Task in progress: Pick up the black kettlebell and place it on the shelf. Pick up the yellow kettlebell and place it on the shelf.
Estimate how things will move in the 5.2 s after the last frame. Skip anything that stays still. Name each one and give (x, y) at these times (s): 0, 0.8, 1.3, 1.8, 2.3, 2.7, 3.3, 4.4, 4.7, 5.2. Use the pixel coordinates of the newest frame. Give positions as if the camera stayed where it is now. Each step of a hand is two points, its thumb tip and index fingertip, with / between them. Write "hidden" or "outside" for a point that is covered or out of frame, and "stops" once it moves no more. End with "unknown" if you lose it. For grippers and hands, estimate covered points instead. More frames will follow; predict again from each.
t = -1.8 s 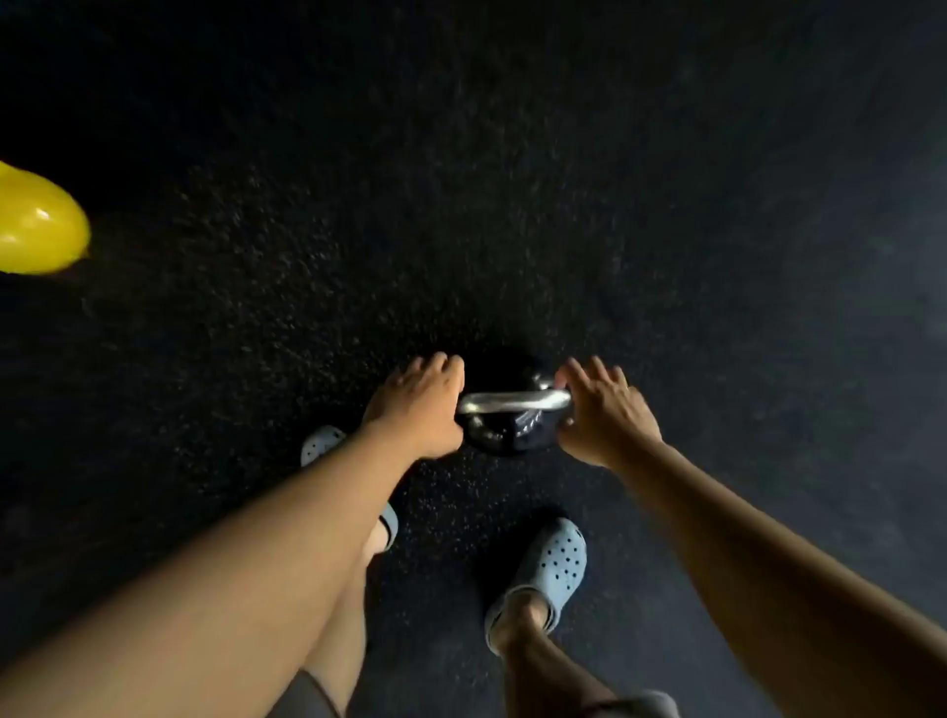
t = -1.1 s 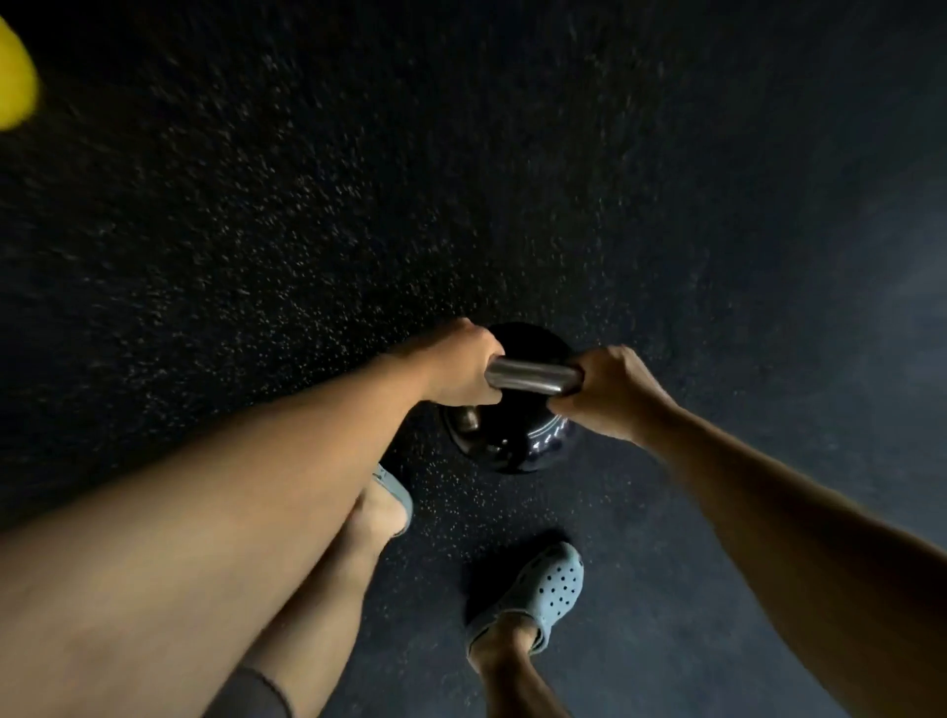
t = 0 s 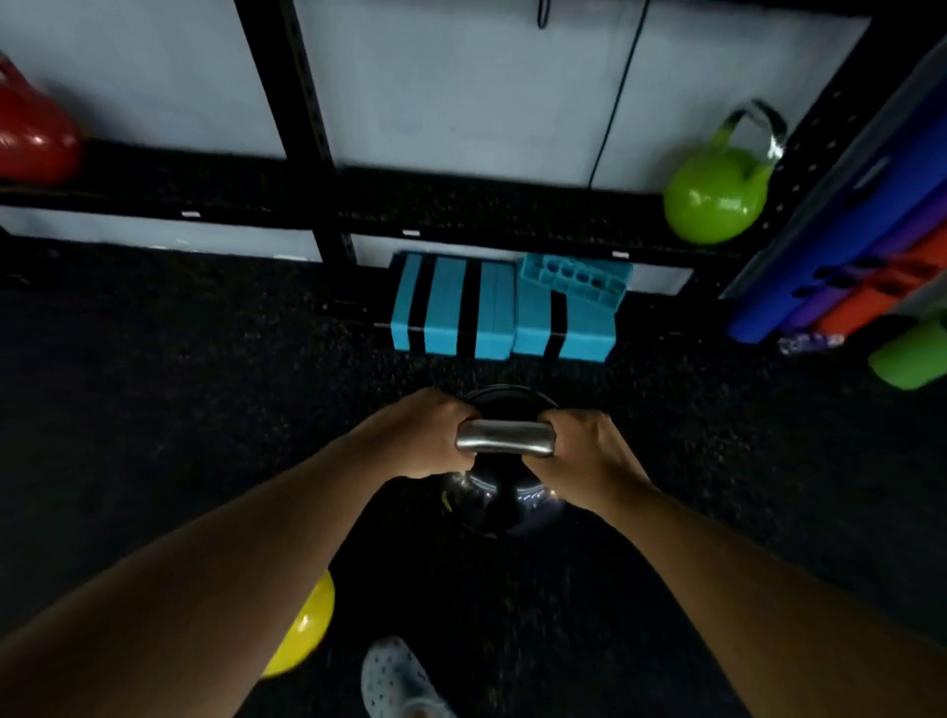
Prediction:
black kettlebell: (503, 466) (424, 171) (411, 161) (408, 156) (414, 148) stops
yellow kettlebell: (302, 622) (302, 622) (302, 622) (302, 622) (302, 622) (302, 622) (294, 605) (250, 292) (274, 249) (306, 235)
left hand: (465, 462)/(470, 449) (401, 129)/(405, 117) (398, 106)/(398, 100) (376, 116)/(376, 87) (222, 248)/(231, 246) (108, 535)/(126, 520) (233, 627)/(223, 617) (105, 183)/(78, 177) (126, 120)/(127, 116) (160, 92)/(151, 80)
right hand: (530, 449)/(535, 454) (432, 120)/(431, 110) (436, 102)/(434, 103) (406, 97)/(406, 71) (264, 188)/(259, 189) (201, 439)/(201, 438) (269, 606)/(279, 588) (141, 179)/(156, 178) (157, 118)/(168, 120) (199, 89)/(196, 83)

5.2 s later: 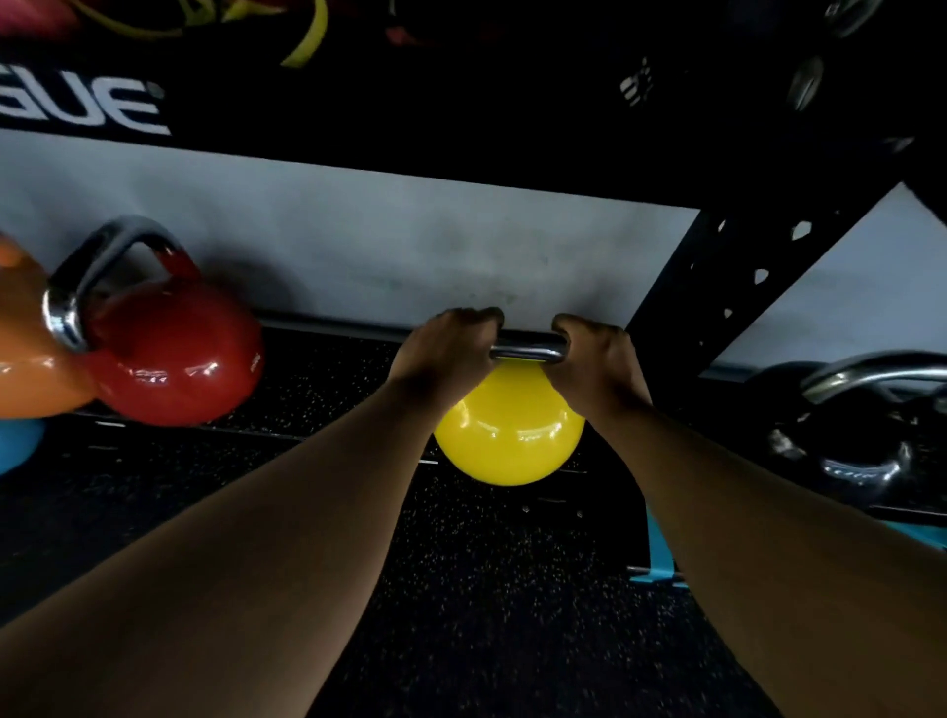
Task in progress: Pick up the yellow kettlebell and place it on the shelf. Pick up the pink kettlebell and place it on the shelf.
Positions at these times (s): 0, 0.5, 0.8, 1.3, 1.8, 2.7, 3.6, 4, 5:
yellow kettlebell: (509, 415) (510, 402) (511, 404) (513, 391) stops
pink kettlebell: outside outside outside outside outside outside outside (276, 546) (360, 374)
left hand: (481, 356)/(479, 345) (481, 324)/(494, 313) (484, 354)/(475, 304) outside unknown
right hand: (554, 355)/(559, 353) (558, 335)/(556, 323) (542, 345)/(533, 295) (145, 652)/(140, 664) outside unknown

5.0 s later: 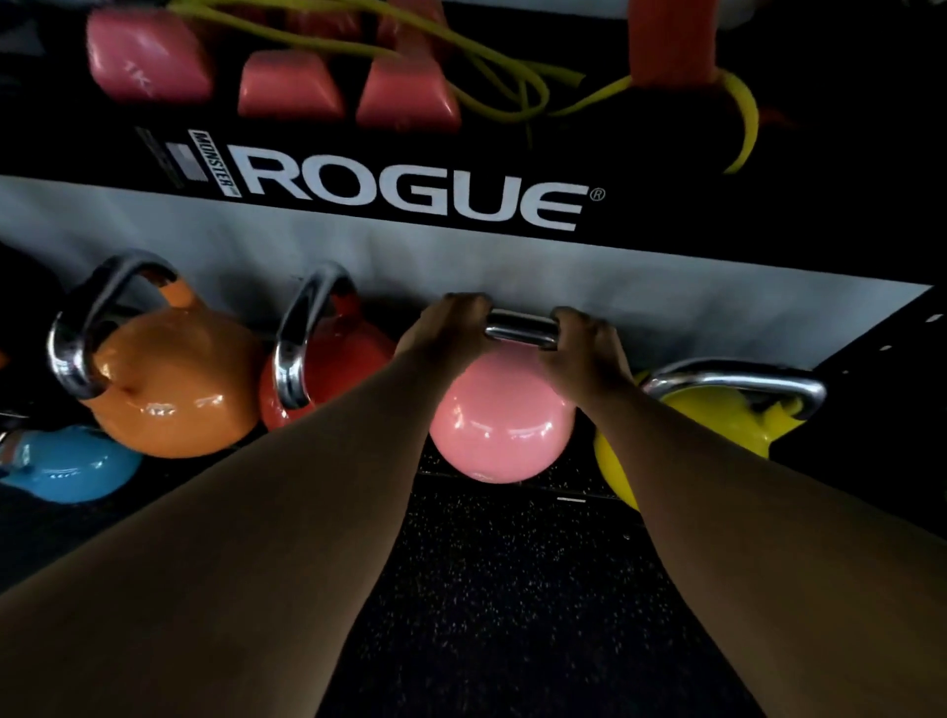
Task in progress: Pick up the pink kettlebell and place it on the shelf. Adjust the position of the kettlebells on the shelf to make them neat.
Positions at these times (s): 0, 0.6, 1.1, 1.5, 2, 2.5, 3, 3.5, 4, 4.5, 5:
black kettlebell: hidden outside outside outside outside outside outside (934, 460) outside outside outside
pink kettlebell: (503, 410) (499, 404) (461, 401) stops
left hand: (495, 344)/(493, 334) (512, 364)/(526, 318) (769, 470)/(786, 446) outside outside outside outside outside outside outside outside
right hand: (540, 352)/(543, 330) (581, 370)/(581, 329) (934, 495)/(902, 457) outside outside outside outside outside outside outside outside

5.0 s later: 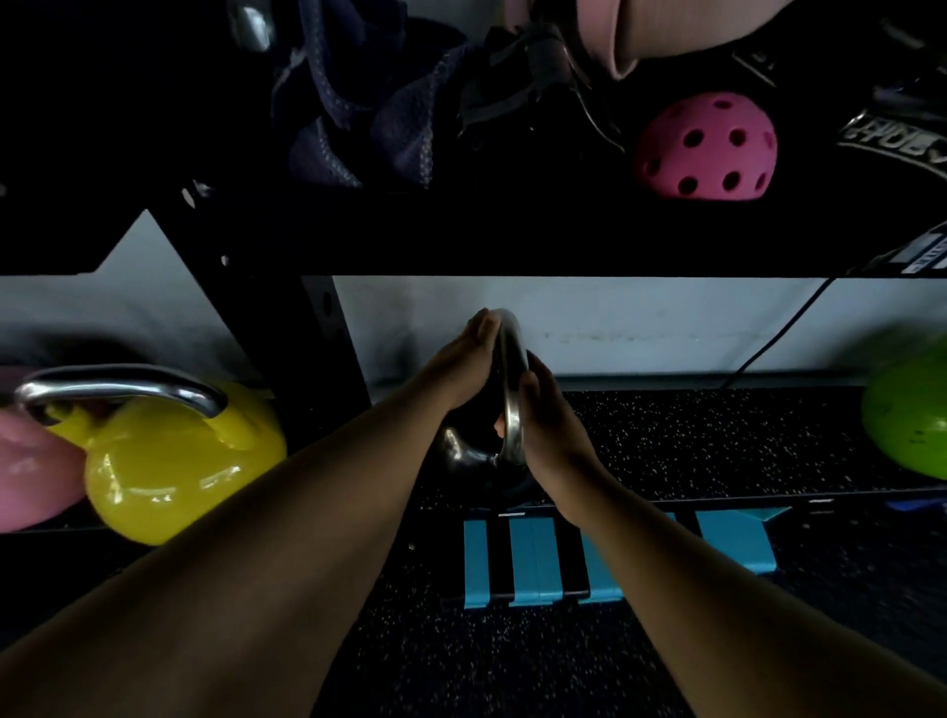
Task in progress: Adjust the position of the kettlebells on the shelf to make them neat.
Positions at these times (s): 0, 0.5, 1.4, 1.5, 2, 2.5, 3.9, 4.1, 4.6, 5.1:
black kettlebell: (488, 426) (511, 421) stops
yellow kettlebell: (180, 456) (180, 456) (173, 463) (180, 458) (187, 451) (191, 448) (187, 443) (178, 445) (156, 429) (156, 429)
pink kettlebell: (36, 466) (36, 466) (36, 466) (36, 466) (36, 466) (36, 466) (36, 466) (36, 466) (36, 466) (54, 446)
left hand: (495, 315)/(487, 307) (453, 409)/(460, 391) (20, 388)/(42, 368) (27, 381)/(45, 373) (66, 347)/(69, 330) (90, 331)/(103, 316) (136, 315)/(169, 308) (128, 311)/(163, 306) outside outside
right hand: (528, 373)/(502, 370) (507, 408)/(519, 386) (95, 406)/(132, 372) (85, 390)/(133, 365) (80, 378)/(146, 379) (81, 369)/(133, 384) (91, 371)/(135, 346) (85, 370)/(127, 344) (41, 371)/(76, 327) outside

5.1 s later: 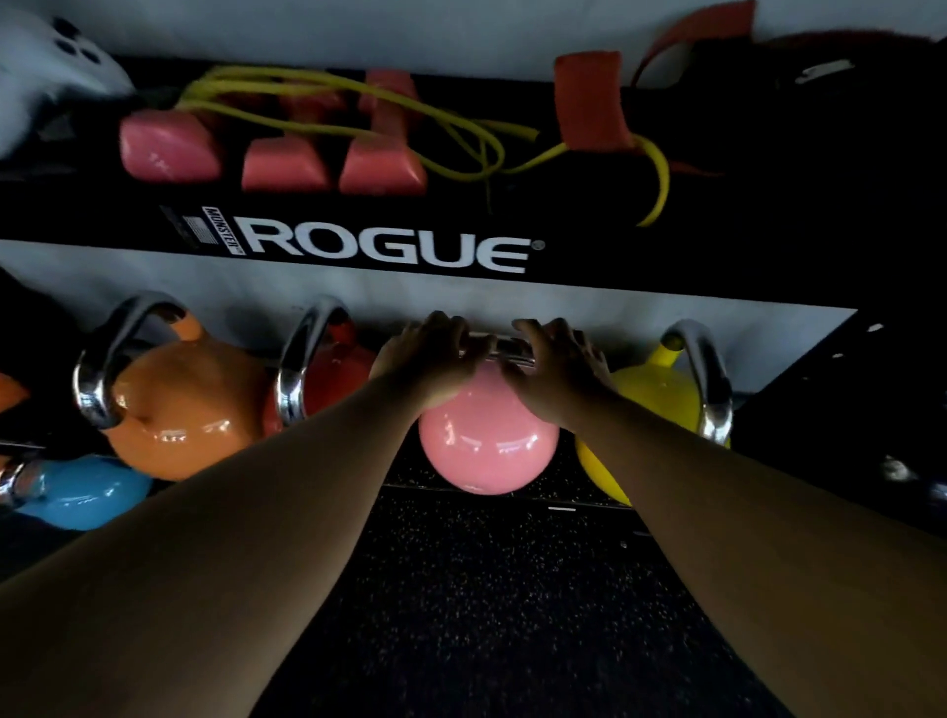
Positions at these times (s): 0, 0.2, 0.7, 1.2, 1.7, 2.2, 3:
pink kettlebell: (488, 422) (470, 413) (481, 411) (487, 404) (473, 397) (477, 404) (485, 409)
left hand: (491, 340)/(466, 335) (481, 341)/(460, 326) (480, 327)/(456, 326) (491, 312)/(495, 304) (493, 305)/(496, 302) (491, 312)/(490, 303) (496, 306)/(492, 300)
right hand: (501, 357)/(517, 323) (484, 352)/(505, 343) (515, 337)/(522, 370) (521, 347)/(516, 331) (510, 348)/(509, 326) (520, 356)/(514, 332) (508, 356)/(503, 344)

